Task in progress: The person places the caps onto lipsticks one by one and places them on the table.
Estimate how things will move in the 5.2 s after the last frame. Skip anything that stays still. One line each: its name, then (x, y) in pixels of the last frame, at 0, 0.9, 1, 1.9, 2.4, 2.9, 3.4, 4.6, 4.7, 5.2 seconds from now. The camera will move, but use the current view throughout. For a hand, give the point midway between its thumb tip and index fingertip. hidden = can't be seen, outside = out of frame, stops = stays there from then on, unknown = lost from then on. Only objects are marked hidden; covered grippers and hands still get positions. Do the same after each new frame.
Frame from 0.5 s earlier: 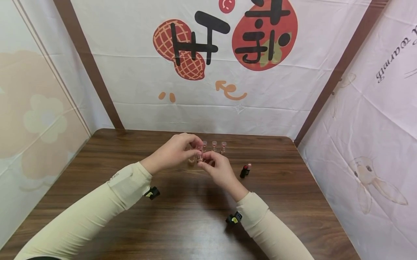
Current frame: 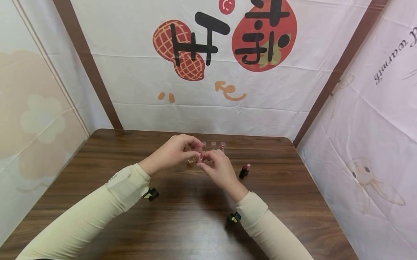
left hand: (193, 152) (153, 159) (150, 160) (150, 158) (146, 159) (136, 162) (138, 156) (134, 164) (135, 164) (140, 167)
right hand: (190, 162) (194, 158) (193, 159) (192, 163) (197, 159) (208, 160) (221, 159) (241, 168) stops

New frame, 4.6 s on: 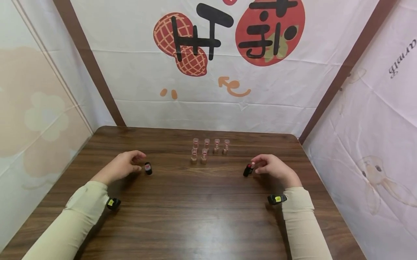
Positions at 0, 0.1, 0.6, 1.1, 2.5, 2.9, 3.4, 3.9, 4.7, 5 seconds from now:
black rounded lipstick cap: (147, 164) (147, 164) (147, 164) (146, 162) (177, 148) (190, 149) (202, 149) (206, 150) stops
pink lipstick with black base: (251, 168) (252, 168) (252, 168) (252, 167) (251, 152) (232, 154) (211, 159) stops
left hand: (136, 162) (138, 163) (142, 165) (139, 162) (171, 150) (183, 152) (196, 152) (198, 154) stops
right hand: (245, 167) (245, 167) (243, 169) (243, 169) (241, 155) (221, 157) (201, 162) (196, 163) stops

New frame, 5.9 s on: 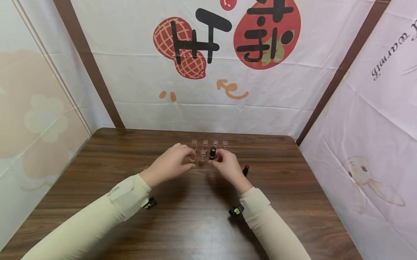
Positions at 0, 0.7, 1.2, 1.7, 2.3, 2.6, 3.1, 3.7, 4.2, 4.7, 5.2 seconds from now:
black lipstick cap with clear top: (148, 172) (148, 172) (148, 172) (148, 172) (148, 172) (148, 172) (148, 171) (147, 171) (149, 170) (160, 163) (178, 155)
left hand: (187, 162) (163, 167) (145, 159) (140, 161) (139, 165) (139, 168) (141, 169) (142, 172) (143, 170) (155, 164) (172, 156)
right hand: (202, 160) (204, 160) (204, 161) (205, 155) (218, 152) (227, 156) (236, 161) (239, 168) (238, 170) (236, 173) (234, 174)

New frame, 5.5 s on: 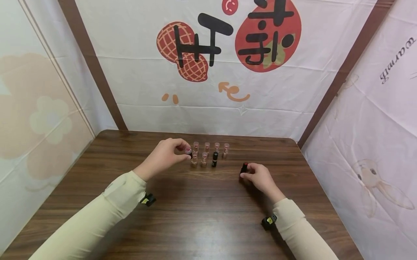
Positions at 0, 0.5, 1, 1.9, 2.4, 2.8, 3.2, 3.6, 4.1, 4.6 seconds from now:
black lipstick cap with clear top: (189, 152) (199, 148) (206, 143) (210, 148) (208, 149) (209, 148) (210, 149) (214, 150) (226, 147) (228, 153)
red lipstick with black base: (244, 169) (233, 165) (219, 159) (210, 158) (209, 157) (209, 156) (210, 157) (214, 156) (224, 152) (226, 157)
left hand: (182, 154) (192, 149) (200, 144) (204, 149) (202, 151) (202, 151) (202, 152) (201, 155) (191, 159) (184, 163)
right hand: (234, 173) (223, 168) (208, 163) (199, 159) (198, 160) (198, 157) (198, 159) (203, 159) (214, 155) (218, 159)

